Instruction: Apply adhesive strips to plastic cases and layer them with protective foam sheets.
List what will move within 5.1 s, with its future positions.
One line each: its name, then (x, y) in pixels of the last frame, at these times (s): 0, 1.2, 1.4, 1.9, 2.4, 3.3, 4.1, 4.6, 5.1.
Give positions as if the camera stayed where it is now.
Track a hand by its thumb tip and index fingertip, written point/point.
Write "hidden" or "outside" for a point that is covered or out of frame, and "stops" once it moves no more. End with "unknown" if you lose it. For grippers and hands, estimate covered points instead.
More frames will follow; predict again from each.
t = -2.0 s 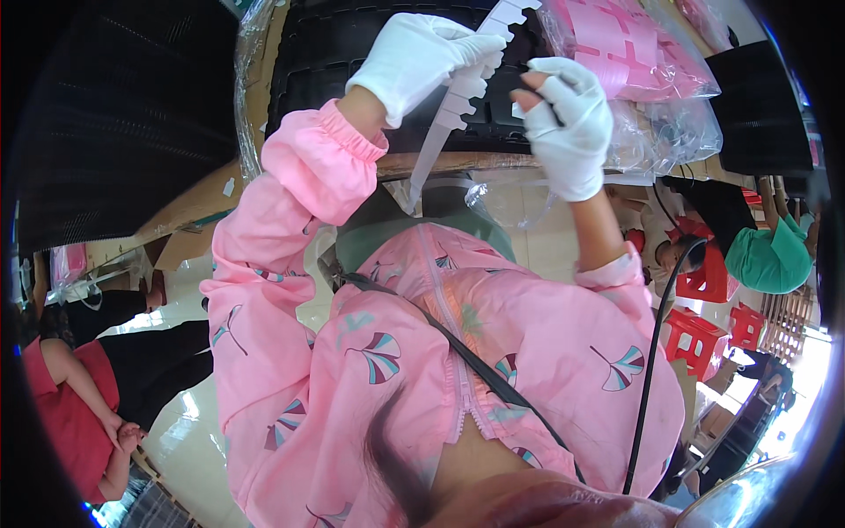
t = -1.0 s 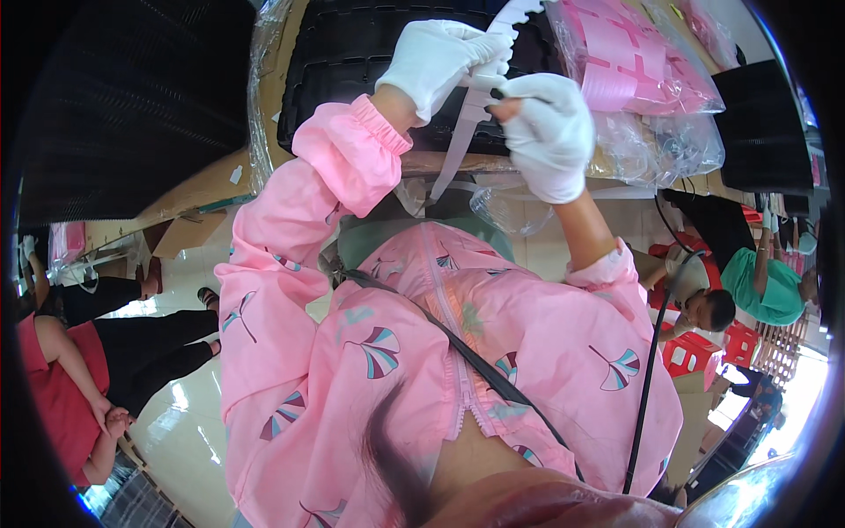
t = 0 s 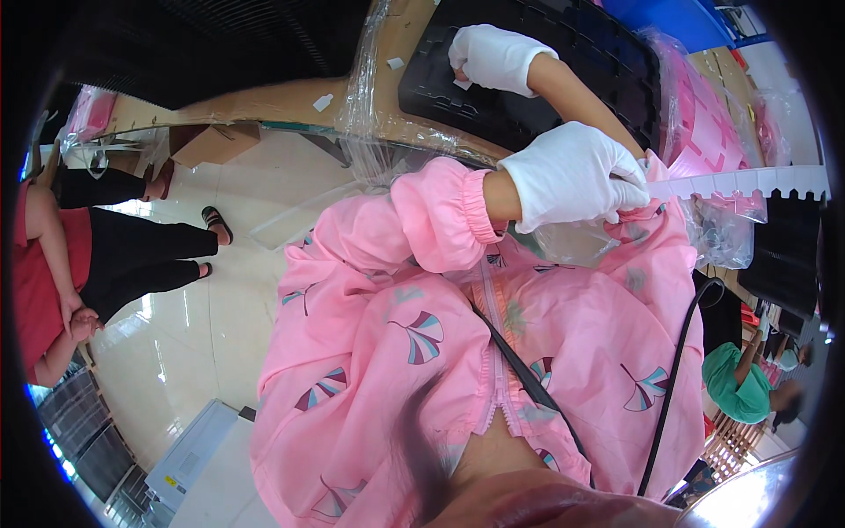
long white strip of adhesive tabs: (673, 189) (623, 128) (620, 120) (687, 116) (676, 119) (682, 110) (619, 111) (616, 104) (605, 98)
small white adhesive tab: hidden (650, 151) (642, 145) (603, 11) outside stops
left hand: (638, 201)/(633, 203) (657, 117)/(646, 111) (649, 115)/(638, 111) (649, 124)/(655, 126) (639, 113)/(638, 122) (647, 108)/(644, 119) (657, 91)/(646, 86) (649, 83)/(640, 83) (635, 74)/(625, 74)
right hand: (469, 73)/(468, 75) (618, 149)/(633, 146) (615, 146)/(627, 150) (601, 17)/(594, 7) outside outside (614, 132)/(631, 122) (608, 127)/(623, 127) (602, 119)/(614, 118)

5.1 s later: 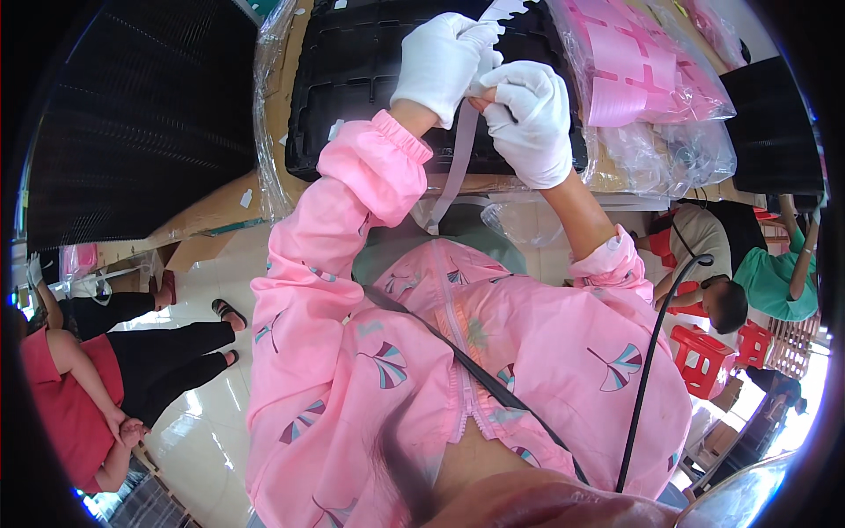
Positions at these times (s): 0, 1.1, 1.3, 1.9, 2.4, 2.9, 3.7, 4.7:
long white strip of adhesive tabs: (479, 77) (643, 93) (637, 89) (635, 91) (627, 151) (572, 133) stops
small white adhesive tab: (475, 90) (535, 12) (527, 9) stops
left hand: (496, 33)/(490, 39) (560, 162)/(564, 169) (553, 152)/(559, 160) (555, 161)/(560, 167) (539, 238)/(544, 224) (512, 205)/(519, 202) stops
right hand: (482, 100)/(487, 95) (537, 11)/(533, 11) (525, 7)/(520, 8) (529, 5)/outside (541, 95)/(532, 87) (552, 128)/(550, 122) (555, 128)/(551, 125) (563, 133)/(553, 127)

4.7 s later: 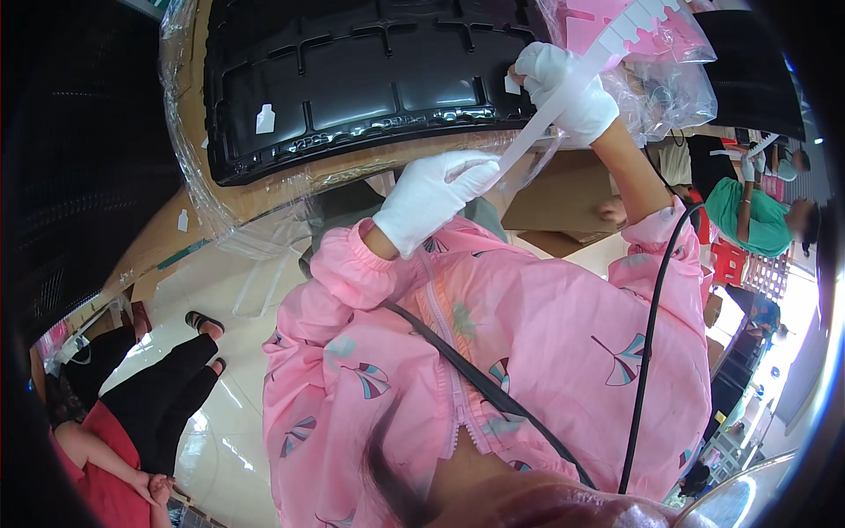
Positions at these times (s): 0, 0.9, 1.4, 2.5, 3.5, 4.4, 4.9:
long white strip of adhesive tabs: (568, 92) (608, 104) (520, 107) stops
left hand: (490, 171)/(495, 163) (484, 168)/(488, 156) (460, 148)/(466, 133) (327, 167)/(346, 146) (312, 173)/(334, 149) (305, 179)/(327, 154) (303, 179)/(324, 155)
right hand: (532, 76)/(519, 70) (525, 83)/(530, 79) (534, 93)/(534, 89) (296, 83)/(291, 76) (303, 85)/(301, 82) (299, 83)/(295, 76) (302, 83)/(297, 75)

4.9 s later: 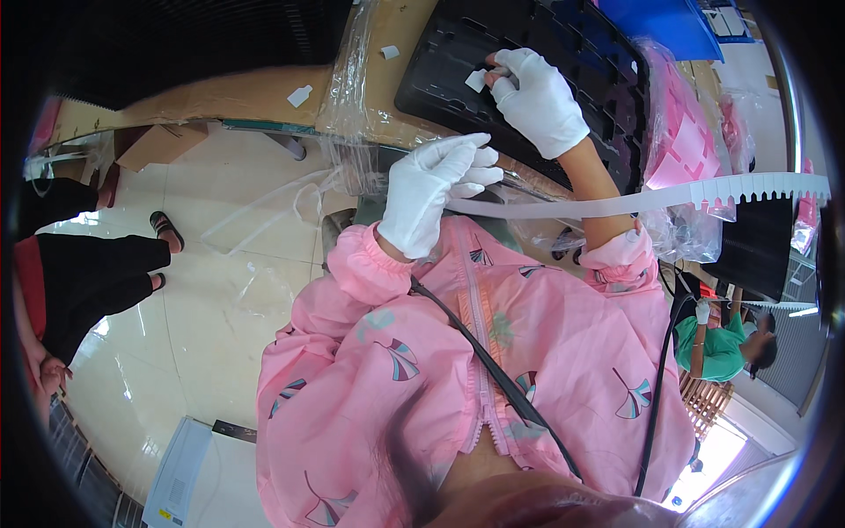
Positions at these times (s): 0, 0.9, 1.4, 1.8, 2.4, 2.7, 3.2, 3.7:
small white adhesive tab: (475, 81) (471, 83) (472, 83) (498, 144) hidden hidden hidden hidden
left hand: (468, 144)/(479, 139) (465, 148)/(475, 140) (463, 152)/(474, 144) (455, 137)/(475, 133) (548, 69)/(549, 66) (555, 70)/(558, 68) (561, 78)/(568, 75) (560, 81)/(568, 77)
right hand: (498, 77)/(492, 67) (490, 83)/(483, 78) (488, 85)/(483, 79) (518, 136)/(507, 130) outside outside outside outside

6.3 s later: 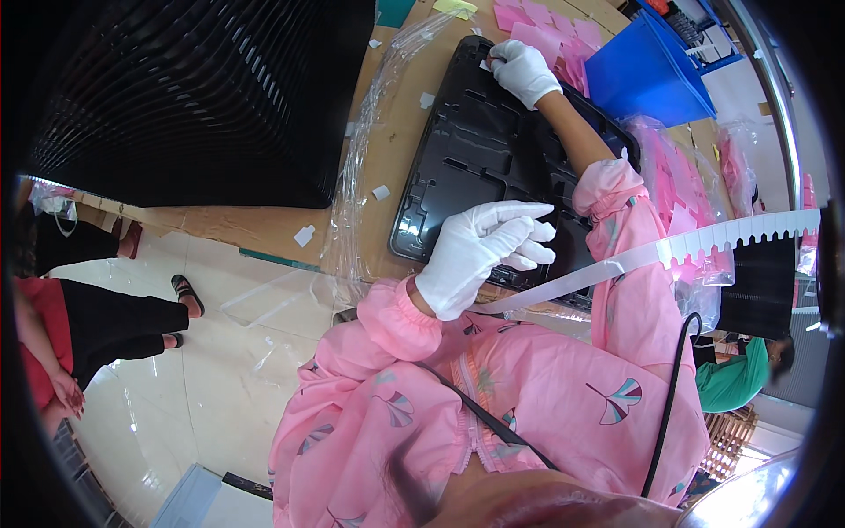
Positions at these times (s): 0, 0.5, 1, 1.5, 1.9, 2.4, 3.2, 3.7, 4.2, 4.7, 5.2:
small white adhesive tab: (486, 65) (487, 67) (526, 142) hidden hidden hidden hidden hidden hidden hidden hidden
small white adhesive tab: (627, 155) (627, 155) (627, 155) (627, 155) (627, 155) (627, 155) (627, 159) (647, 238) hidden hidden hidden
pink slotted foam sheet: hidden hidden hidden hidden hidden hidden hidden (677, 231) (677, 231) (670, 207) (688, 206)
right hand: (490, 61)/(491, 57) (494, 66)/(491, 62) (539, 143)/(533, 142) (617, 155)/(614, 144) (616, 143)/(613, 137) (611, 148)/(614, 145) (618, 153)/(619, 153) (619, 216)/(615, 209) (686, 244)/(696, 234) (643, 186)/(657, 181) (748, 209)/(742, 192)

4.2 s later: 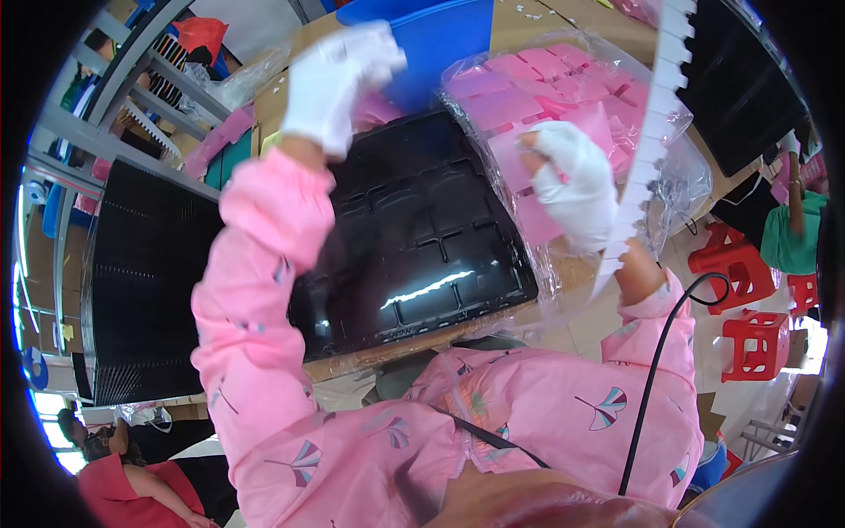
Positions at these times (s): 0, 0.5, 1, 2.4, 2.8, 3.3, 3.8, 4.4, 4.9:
pink slotted foam sheet: (554, 139) (544, 117) (530, 107) (404, 188) (346, 345) (303, 330) (290, 280) (370, 263) (346, 258)
left hand: (378, 42)/(386, 34) outside (381, 99)/(379, 83) (251, 226)/(245, 202) (226, 319)/(276, 264) (221, 306)/(243, 264) (185, 306)/(222, 256) (243, 271)/(308, 217) (225, 265)/(260, 223)
right hand: (526, 160)/(524, 140) (470, 142)/(484, 121) (552, 36)/(535, 29) (483, 98)/(468, 84) (297, 324)/(271, 316) (356, 171)/(323, 185) (293, 224)/(293, 253) (400, 139)/(362, 162) (479, 130)/(437, 129)

